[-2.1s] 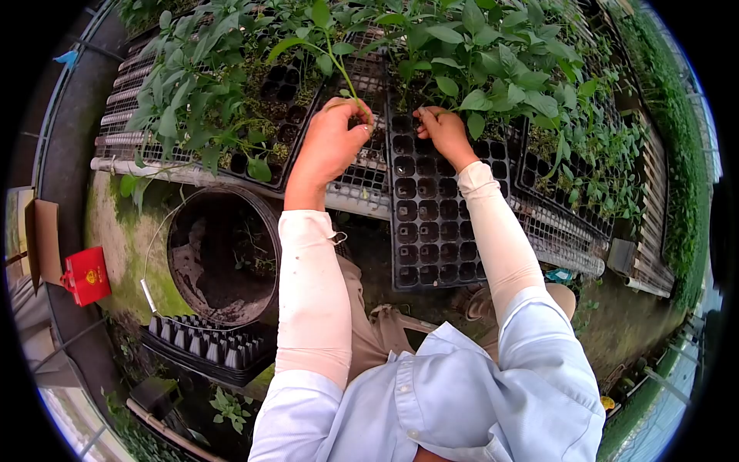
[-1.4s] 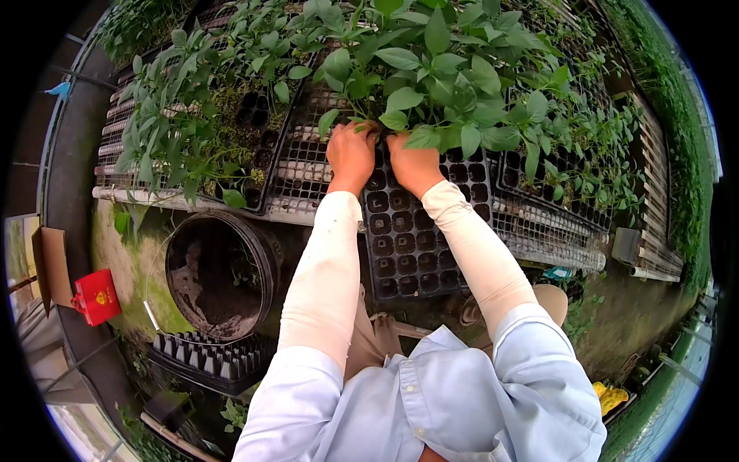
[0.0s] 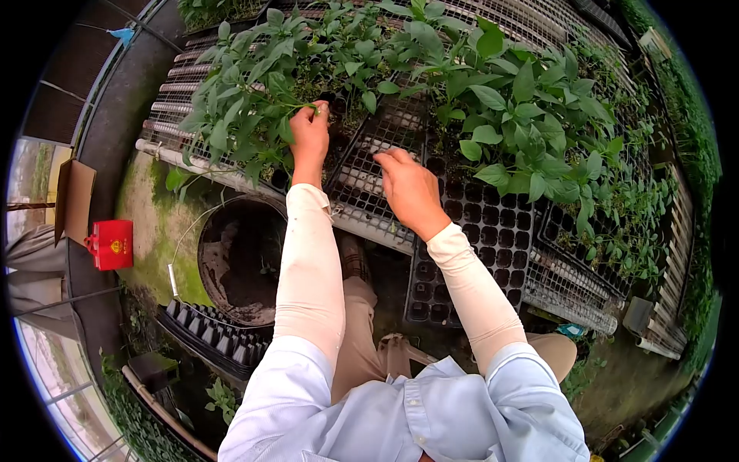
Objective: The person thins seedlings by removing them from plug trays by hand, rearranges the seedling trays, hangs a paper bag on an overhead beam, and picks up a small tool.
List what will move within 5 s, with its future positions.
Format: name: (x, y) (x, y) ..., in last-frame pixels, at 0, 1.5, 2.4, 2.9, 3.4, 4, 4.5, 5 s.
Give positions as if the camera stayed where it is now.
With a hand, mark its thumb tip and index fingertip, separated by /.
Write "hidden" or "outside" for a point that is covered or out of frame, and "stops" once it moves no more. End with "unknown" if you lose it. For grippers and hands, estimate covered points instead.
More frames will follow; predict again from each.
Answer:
leafy seedling with root plug: hidden (296, 84) (292, 51) (388, 120) (465, 122) (472, 137) (439, 145) (375, 130)
left hand: (325, 105)/(326, 105) (289, 147)/(264, 127) (282, 141)/(263, 124) (332, 143)/(333, 131) (396, 164)/(402, 146) (417, 181)/(431, 165) (418, 199)/(419, 184) (276, 191)/(281, 186)
right hand: (388, 173)/(381, 160) (290, 117)/(294, 115) (292, 84)/(297, 81) (385, 175)/(388, 169) (443, 166)/(443, 161) (440, 185)/(444, 173) (438, 192)/(442, 187) (416, 175)/(435, 159)

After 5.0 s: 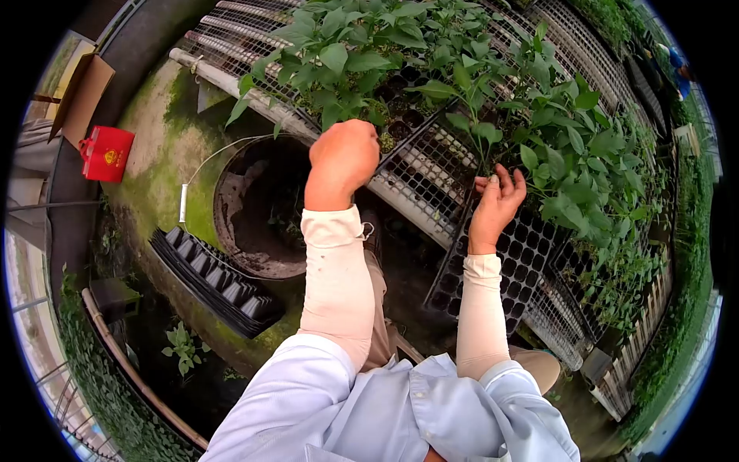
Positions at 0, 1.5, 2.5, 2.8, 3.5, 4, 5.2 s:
large broad-leaved seedling: hidden hidden (360, 68) (374, 54) (359, 61) (483, 146) (547, 182)
left hand: (369, 141)/(369, 139) (377, 139)/(373, 126) (366, 139)/(360, 144) (368, 137)/(362, 142) (369, 135)/(361, 139) (373, 128)/(364, 122) (490, 223)/(506, 212)
right hand: (496, 178)/(512, 170) (494, 200)/(500, 203) (354, 117)/(350, 107) (365, 105)/(362, 94) (346, 96)/(351, 94) (448, 194)/(446, 191) (530, 209)/(532, 205)

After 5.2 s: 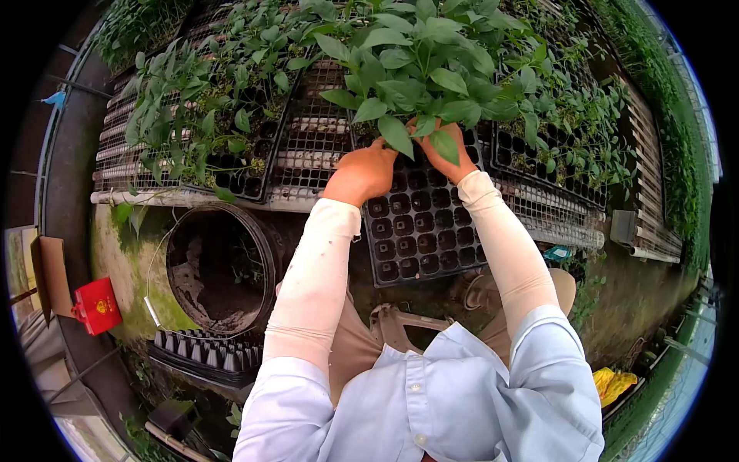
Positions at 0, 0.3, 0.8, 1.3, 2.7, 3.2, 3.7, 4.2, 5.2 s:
long thin-stemmed seedling: (150, 199) (150, 199) (150, 199) (150, 199) (119, 194) (117, 214) (218, 99) (413, 91) (394, 106)
oval-leaved green seedling: hidden hidden hidden hidden (186, 115) (183, 130) (489, 190) (503, 105) (456, 109)
left hand: (377, 171)/(392, 149) (380, 168)/(383, 161) (325, 180)/(342, 168) (191, 198)/(188, 201) (163, 186)/(167, 188) (149, 188)/(156, 189) (322, 166)/(326, 163) (444, 127)/(436, 123) (441, 156)/(436, 142)
right hand: (415, 129)/(416, 124) (411, 133)/(413, 126) (407, 140)/(414, 131) (368, 191)/(362, 182) (192, 163)/(195, 155) (186, 182)/(188, 178) (435, 207)/(432, 197) (472, 139)/(467, 126) (457, 138)/(461, 135)

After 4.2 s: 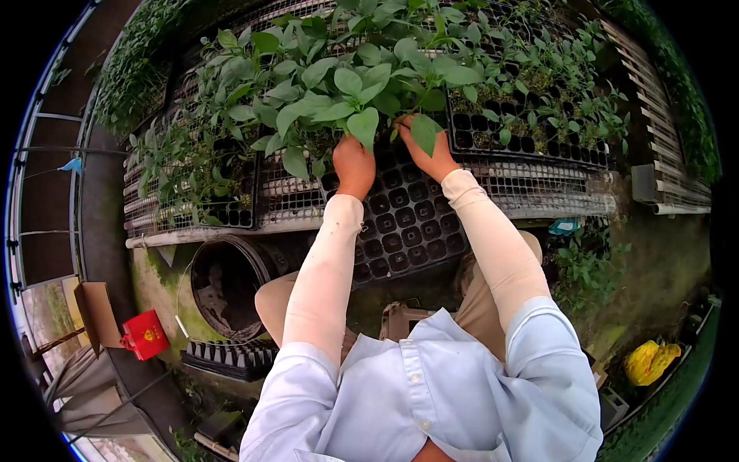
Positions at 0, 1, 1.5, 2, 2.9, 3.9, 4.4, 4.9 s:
long thin-stemmed seedling: (335, 110) (325, 127) hidden hidden hidden hidden hidden hidden
oval-leaved green seedling: (430, 90) (393, 108) hidden hidden hidden hidden hidden hidden
left hand: (370, 133)/(365, 130) (379, 159)/(373, 148) (338, 228)/(326, 221) (327, 211)/(315, 203) (247, 204)/(243, 192) (184, 209)/(187, 204) (175, 211)/(180, 207) (175, 213)/(176, 213)
right hand: (407, 134)/(398, 123) (401, 135)/(405, 131) (437, 171)/(443, 159) (436, 156)/(439, 145) (393, 154)/(397, 137) (205, 173)/(202, 170) (193, 174)/(196, 167) (191, 174)/(193, 172)

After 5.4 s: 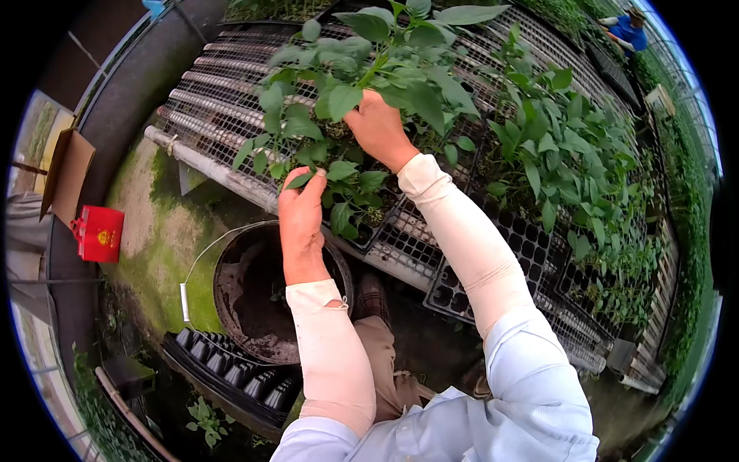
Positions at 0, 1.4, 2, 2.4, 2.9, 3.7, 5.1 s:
tall leafy seedling: (379, 64) (525, 164) (533, 175) (534, 175) (536, 176) hidden hidden
bunch of broad-leaved seedlings: hidden hidden hidden hidden hidden (294, 121) (555, 227)
left hand: (323, 171)/(315, 166) (435, 158)/(429, 139) (414, 158)/(410, 141) (262, 178)/(250, 170) (241, 202)/(232, 197) (220, 211)/(210, 206) (513, 292)/(525, 271)
right hand: (340, 110)/(342, 105) (491, 203)/(487, 196) (495, 210)/(498, 204) (493, 215)/(500, 213) (490, 217)/(504, 227) (283, 171)/(290, 171) (538, 297)/(529, 289)

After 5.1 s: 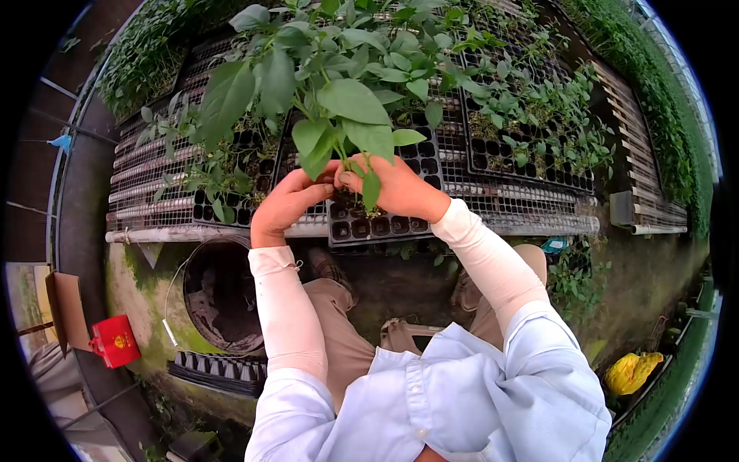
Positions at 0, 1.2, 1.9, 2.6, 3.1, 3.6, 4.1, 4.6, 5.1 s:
bunch of broad-leaved seedlings: (329, 115) (413, 81) (411, 93) (426, 92) (428, 93) (453, 100) (411, 97) (399, 83) (399, 83)
left hand: (332, 189)/(343, 166) (411, 126)/(409, 119) (420, 140)/(413, 138) (422, 137)/(420, 124) (424, 131)/(426, 121) (461, 122)/(455, 118) (415, 118)/(416, 119) (376, 125)/(378, 123) (163, 214)/(160, 211)
right hand: (343, 179)/(348, 177) (433, 118)/(435, 112) (434, 116)/(435, 113) (436, 128)/(436, 131) (437, 127)/(434, 126) (442, 136)/(442, 130) (430, 136)/(431, 137) (427, 155)/(432, 152) (254, 177)/(245, 167)

